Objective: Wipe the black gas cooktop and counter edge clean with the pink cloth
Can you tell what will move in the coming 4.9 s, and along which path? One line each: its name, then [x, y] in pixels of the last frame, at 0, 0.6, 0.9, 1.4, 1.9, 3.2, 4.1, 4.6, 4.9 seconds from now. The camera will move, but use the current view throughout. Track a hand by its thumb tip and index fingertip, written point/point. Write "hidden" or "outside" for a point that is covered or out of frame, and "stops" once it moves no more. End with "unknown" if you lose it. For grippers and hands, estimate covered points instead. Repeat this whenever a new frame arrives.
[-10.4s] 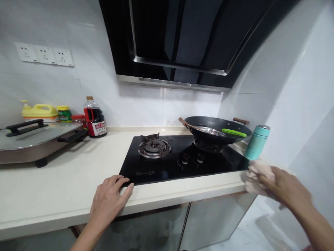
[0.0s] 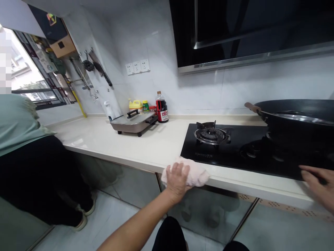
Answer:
pink cloth: [187, 173] [204, 175] [203, 181] [251, 198] outside outside [244, 168] [259, 176] outside
left hand: [191, 184]/[188, 167] [196, 192]/[204, 172] [191, 176]/[198, 169] [186, 157]/[186, 157] [189, 157]/[186, 156] [187, 157]/[185, 155] [187, 156]/[185, 155] [184, 156]/[184, 156] [184, 157]/[184, 156]
right hand: [294, 169]/[292, 170] [199, 191]/[196, 188] [199, 177]/[191, 173] [265, 195]/[256, 189] outside outside [226, 168]/[223, 158] [246, 178]/[247, 168] outside

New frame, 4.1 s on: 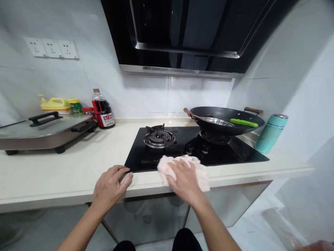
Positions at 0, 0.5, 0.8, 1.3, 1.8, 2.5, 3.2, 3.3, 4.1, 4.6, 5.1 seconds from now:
pink cloth: [184, 171] [194, 174] [243, 167] [180, 175] [188, 162] [196, 164] [219, 148] [216, 147] [202, 141] [194, 142] [202, 154]
right hand: [170, 175]/[168, 165] [186, 179]/[186, 169] [236, 163]/[239, 161] [173, 175]/[178, 172] [189, 166]/[187, 159] [196, 169]/[193, 163] [210, 143]/[211, 142] [207, 142]/[209, 141] [196, 148]/[194, 150] [195, 156]/[198, 159] [207, 164]/[212, 168]

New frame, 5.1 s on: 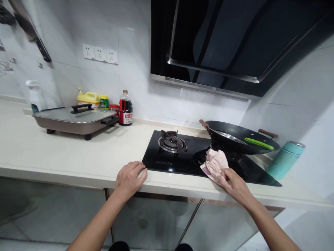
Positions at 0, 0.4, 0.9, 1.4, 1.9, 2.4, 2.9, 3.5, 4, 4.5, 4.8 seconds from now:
pink cloth: [215, 165] [215, 165] [232, 176] [228, 166] [220, 156] [211, 152] [207, 154] [208, 160] [211, 169] [261, 181] [220, 174]
right hand: [219, 175]/[223, 180] [206, 167]/[210, 163] [232, 172]/[235, 171] [223, 153]/[220, 155] [203, 152]/[201, 152] [206, 155]/[202, 153] [210, 163]/[205, 162] [208, 154]/[205, 151] [210, 169]/[211, 163] [262, 178]/[263, 173] [220, 175]/[221, 168]

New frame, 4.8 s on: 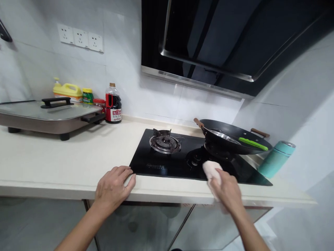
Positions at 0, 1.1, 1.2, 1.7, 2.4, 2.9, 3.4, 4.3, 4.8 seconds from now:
pink cloth: [214, 176] [261, 187] [260, 186] [172, 180] [243, 185] [192, 181] [170, 194] [191, 192] [107, 193]
left hand: [133, 175]/[132, 174] [132, 174]/[131, 173] [132, 174]/[132, 173] [133, 174]/[132, 173] [133, 175]/[132, 173] [133, 174]/[132, 174] [173, 192]/[171, 173] [195, 209]/[195, 192] [103, 193]/[109, 179]
right hand: [215, 179]/[216, 171] [260, 183]/[264, 180] [259, 182]/[265, 180] [170, 186]/[170, 175] [247, 188]/[247, 182] [184, 185]/[187, 177] [208, 170]/[203, 171] [226, 175]/[222, 172] [225, 175]/[222, 173]

